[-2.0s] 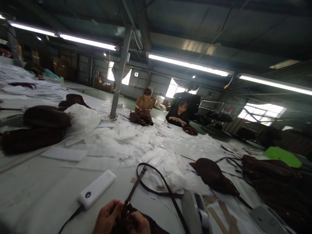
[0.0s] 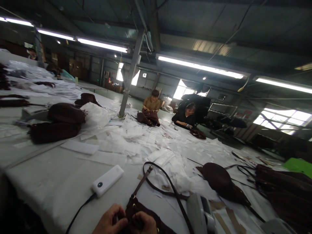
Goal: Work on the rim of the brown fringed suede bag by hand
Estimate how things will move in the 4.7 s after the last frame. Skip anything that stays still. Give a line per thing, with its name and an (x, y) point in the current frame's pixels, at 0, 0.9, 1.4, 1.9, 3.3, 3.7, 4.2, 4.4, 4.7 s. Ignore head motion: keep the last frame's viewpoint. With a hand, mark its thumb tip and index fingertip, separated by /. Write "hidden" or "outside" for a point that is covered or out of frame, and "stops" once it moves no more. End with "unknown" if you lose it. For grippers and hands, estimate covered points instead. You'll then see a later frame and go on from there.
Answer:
brown fringed suede bag with strap: (144, 220) hidden hidden outside outside outside outside outside (151, 233)

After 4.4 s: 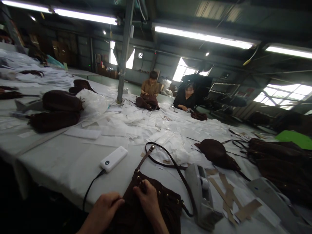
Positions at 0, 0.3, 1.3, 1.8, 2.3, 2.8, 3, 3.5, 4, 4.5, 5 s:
brown fringed suede bag with strap: (146, 208) (156, 193) (150, 190) (146, 189) (146, 189) (144, 192) (144, 190) (142, 199) (149, 198) (145, 197) (145, 193)
left hand: (123, 197)/(121, 206) (131, 186)/(128, 193) unknown
right hand: (135, 186)/(139, 190) (131, 188)/(132, 196) unknown

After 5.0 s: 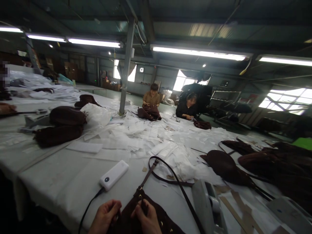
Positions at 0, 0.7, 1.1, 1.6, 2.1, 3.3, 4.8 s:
brown fringed suede bag with strap: (145, 216) (142, 221) (140, 228) (138, 230) (137, 231) (139, 228) outside
left hand: (123, 199)/(121, 211) (127, 193)/(125, 199) (118, 222)/(123, 205) (103, 226)/(103, 233) (108, 212)/(108, 218) (112, 205)/(110, 210) (111, 206)/(110, 216)
right hand: (136, 202)/(136, 207) (134, 199)/(133, 205) (128, 200)/(127, 207) (115, 212)/(111, 219) (114, 215)/(113, 221) (112, 217)/(110, 223) (121, 207)/(118, 219)

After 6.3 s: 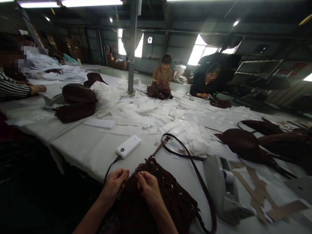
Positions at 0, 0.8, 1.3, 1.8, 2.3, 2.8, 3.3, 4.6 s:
brown fringed suede bag with strap: (152, 200) (157, 199) (156, 200) (154, 201) (154, 198) (153, 196) (154, 198) (158, 192)
left hand: (130, 170)/(126, 179) (123, 170)/(126, 171) unknown
right hand: (139, 173)/(137, 179) (134, 179)/(133, 181) unknown

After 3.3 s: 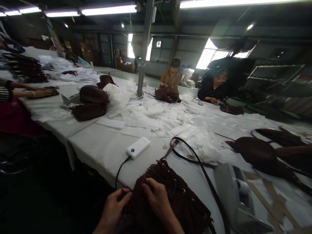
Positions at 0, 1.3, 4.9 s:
brown fringed suede bag with strap: (166, 201) (169, 196) (177, 188)
left hand: (133, 192)/(132, 192) (125, 180)/(130, 186) (173, 161)/(170, 158)
right hand: (144, 183)/(142, 187) (140, 195)/(139, 198) (220, 202)/(216, 195)

